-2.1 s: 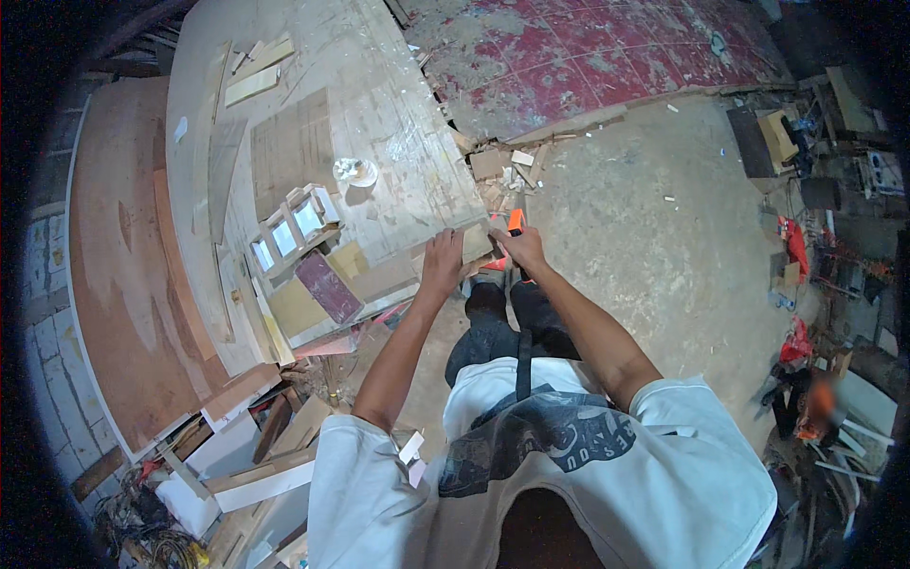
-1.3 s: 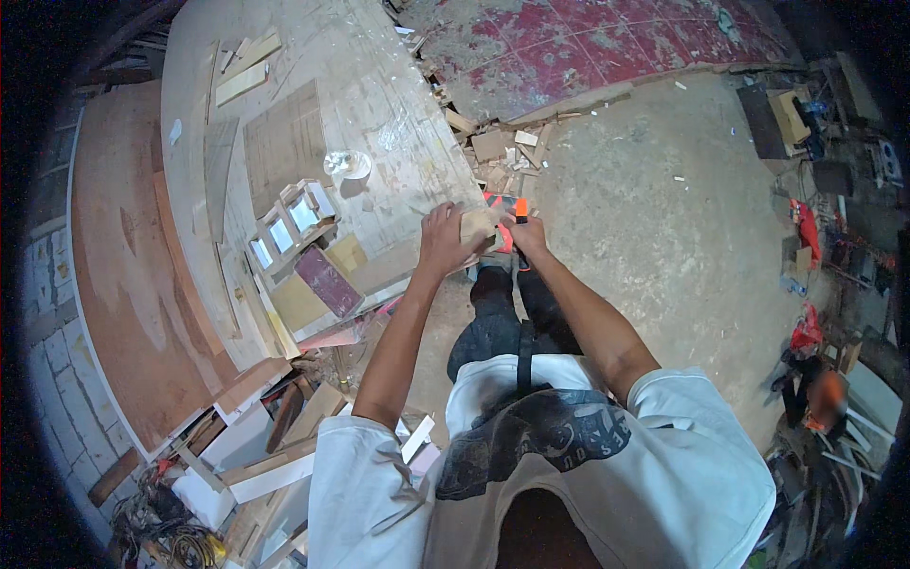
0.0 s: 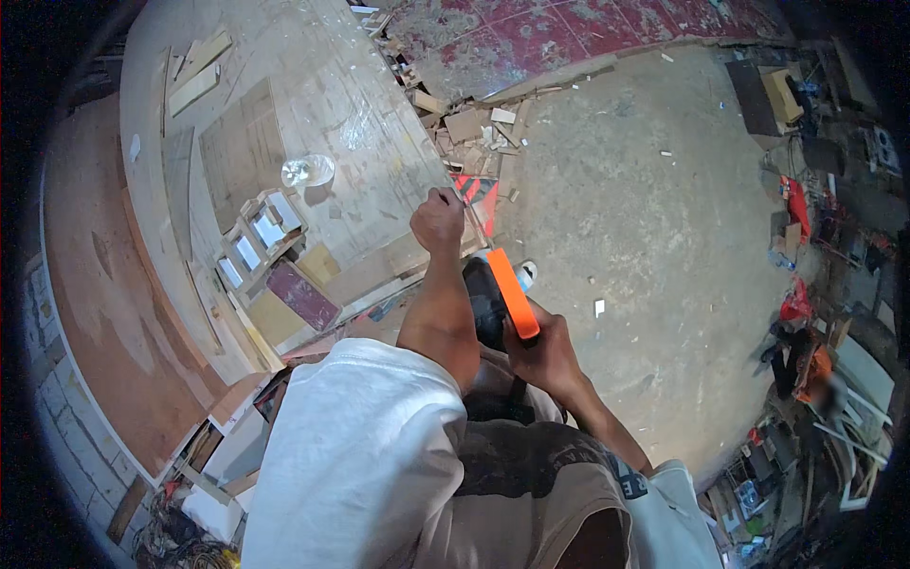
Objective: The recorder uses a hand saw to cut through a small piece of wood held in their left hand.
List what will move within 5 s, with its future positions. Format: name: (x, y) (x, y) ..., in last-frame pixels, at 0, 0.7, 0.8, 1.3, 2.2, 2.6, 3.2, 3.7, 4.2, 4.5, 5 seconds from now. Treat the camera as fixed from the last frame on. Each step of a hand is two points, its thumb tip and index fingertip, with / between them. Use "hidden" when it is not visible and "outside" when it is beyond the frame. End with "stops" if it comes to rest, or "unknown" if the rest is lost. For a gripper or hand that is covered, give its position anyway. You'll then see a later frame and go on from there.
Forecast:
hand saw with orange and black handle: (496, 256) (480, 238) (481, 246) (480, 232) (486, 260) (485, 261) (472, 225) (490, 264) (483, 223) (491, 257) (476, 209)
right hand: (510, 325)/(511, 321) (493, 306)/(494, 293) (493, 314)/(496, 304) (493, 304)/(496, 302) (495, 325)/(500, 325) (495, 322)/(495, 319) (488, 293)/(492, 294) (498, 322)/(505, 321) (492, 284)/(497, 287) (498, 312)/(505, 312) (487, 276)/(491, 274)

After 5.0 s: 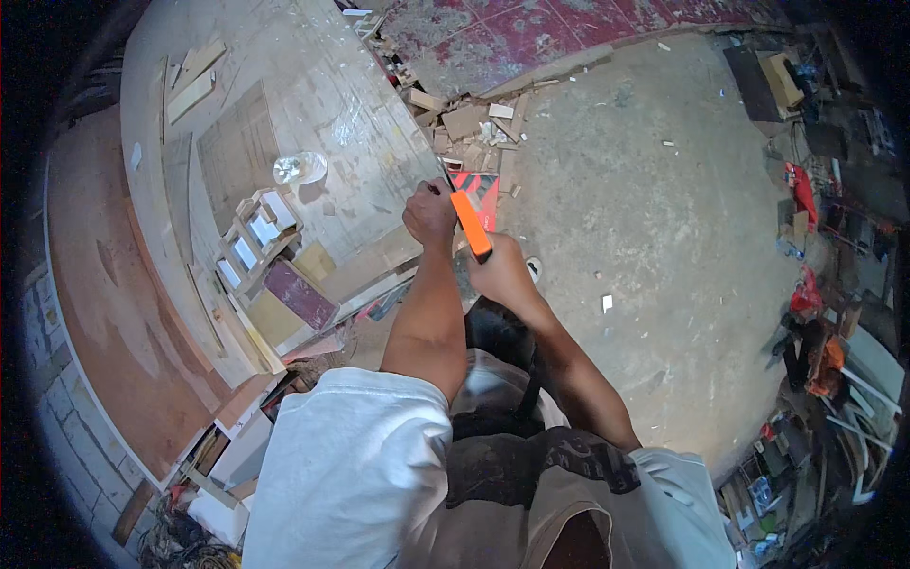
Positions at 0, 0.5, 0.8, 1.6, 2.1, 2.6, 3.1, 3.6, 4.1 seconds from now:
hand saw with orange and black handle: (461, 201) (456, 224) (460, 201) (455, 205) (466, 246) (458, 206) (460, 205) (474, 253) (462, 256)
right hand: (476, 269)/(479, 266) (475, 287)/(479, 286) (473, 269)/(481, 264) (473, 272)/(474, 268) (484, 307)/(480, 300) (475, 273)/(476, 271) (477, 272)/(481, 271) (485, 315)/(487, 310) (484, 326)/(486, 322)

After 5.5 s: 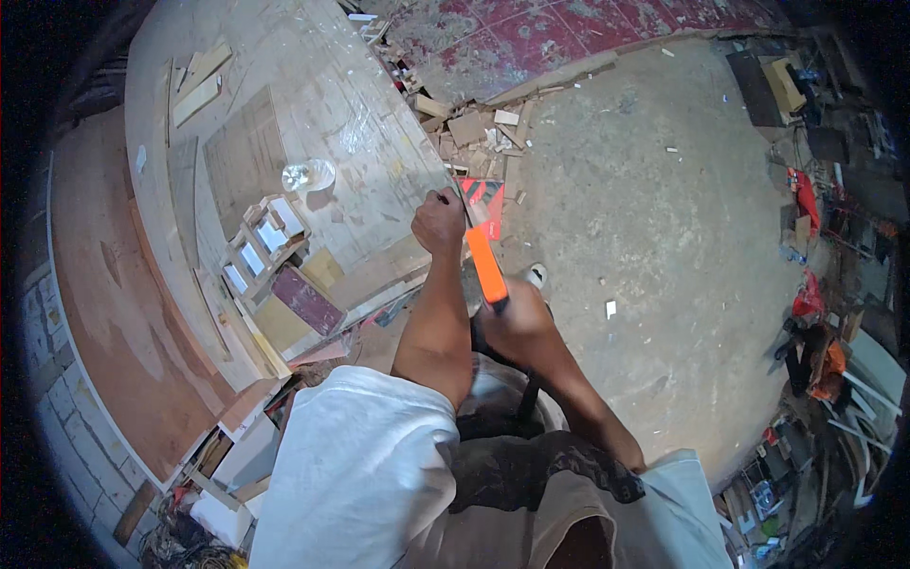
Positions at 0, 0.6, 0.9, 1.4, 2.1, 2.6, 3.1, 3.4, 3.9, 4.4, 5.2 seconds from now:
hand saw with orange and black handle: (475, 233) (461, 206) (468, 192) (473, 231) (480, 259) (467, 206) (467, 232) (466, 206) (472, 246) (473, 221) (473, 209)
right hand: (484, 291)/(486, 288) (471, 265)/(472, 251) (466, 235)/(472, 238) (483, 293)/(484, 288) (485, 343)/(499, 311) (471, 261)/(478, 222) (476, 296)/(481, 258) (474, 269)/(476, 232) (478, 312)/(483, 264) (486, 286)/(486, 247) (479, 268)/(481, 228)

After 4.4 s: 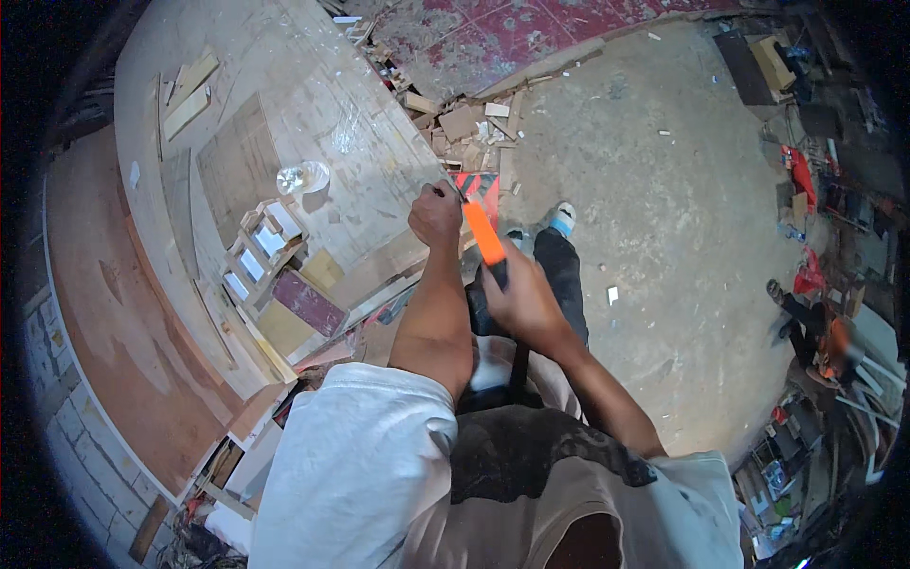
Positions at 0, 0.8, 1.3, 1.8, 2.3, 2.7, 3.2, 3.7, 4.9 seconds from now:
hand saw with orange and black handle: (472, 211) (471, 198) (469, 197) (478, 249) (476, 250) (478, 245) (475, 212) (474, 203) (488, 240)
right hand: (487, 274)/(486, 235) (480, 256)/(479, 217) (478, 270)/(478, 230) (496, 319)/(492, 278) (500, 319)/(496, 273) (497, 316)/(496, 282) (490, 275)/(488, 242) (490, 275)/(484, 240) (506, 325)/(509, 295)

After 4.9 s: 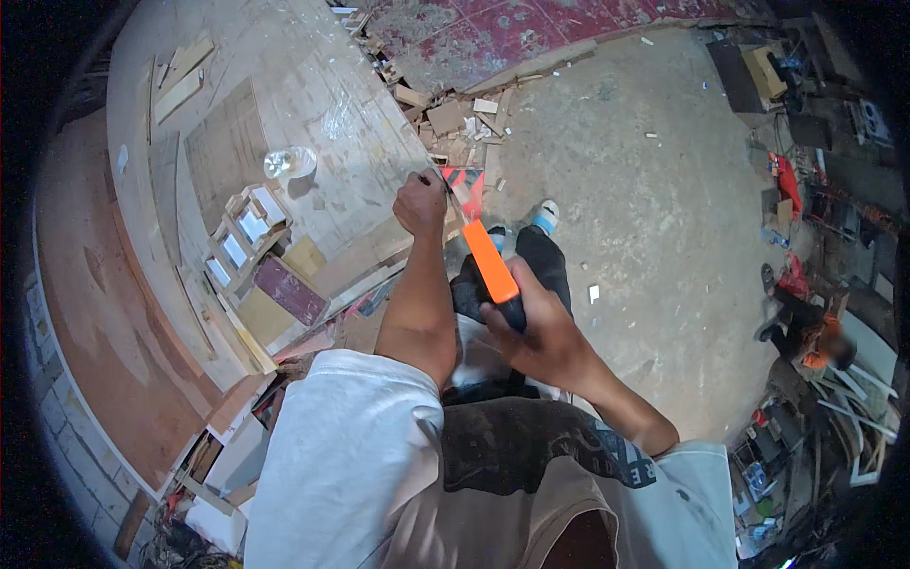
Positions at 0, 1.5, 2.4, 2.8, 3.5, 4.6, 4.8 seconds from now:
hand saw with orange and black handle: (472, 226) (425, 128) (427, 163) (440, 169) (428, 153) (394, 148) (440, 165)
thin light wooden plank: (390, 239) (387, 242) (388, 241) (382, 247) (386, 243) (367, 247) (388, 240)
right hand: (488, 313)/(492, 282) (422, 175)/(431, 184) (417, 186)/(427, 176) (416, 189)/(425, 190) (420, 183)/(426, 181) (402, 181)/(406, 177) (418, 183)/(428, 185)

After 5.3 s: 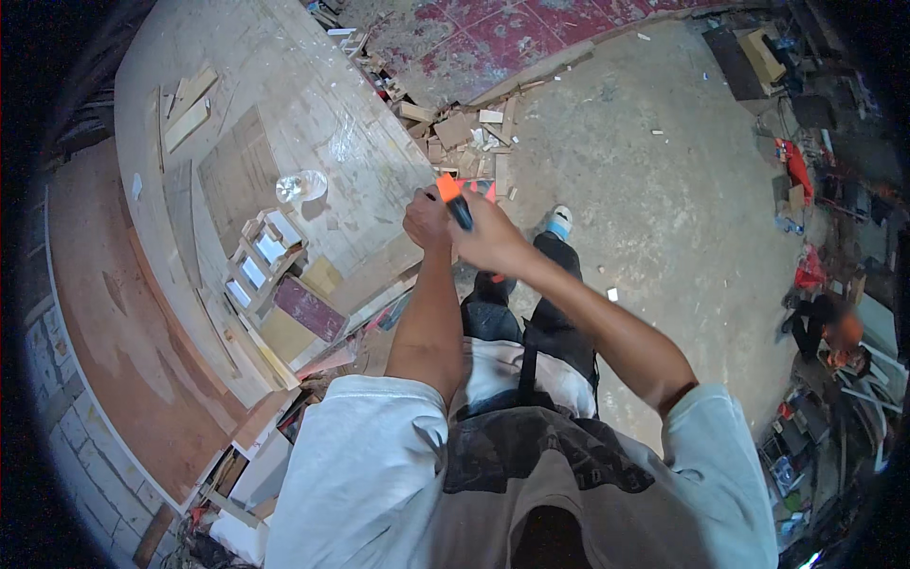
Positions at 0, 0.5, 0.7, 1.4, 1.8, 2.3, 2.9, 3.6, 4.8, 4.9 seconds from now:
hand saw with orange and black handle: (451, 191) (484, 259) (486, 257) (483, 241) (480, 228) (479, 246) (479, 247) (488, 250) (486, 181) (496, 175)
right hand: (448, 226)/(448, 208) (500, 337)/(500, 306) (505, 337)/(501, 306) (498, 321)/(500, 308) (495, 302)/(498, 291) (494, 320)/(496, 305) (492, 317)/(494, 301) (501, 318)/(505, 311) (477, 201)/(484, 194) (473, 202)/(479, 195)

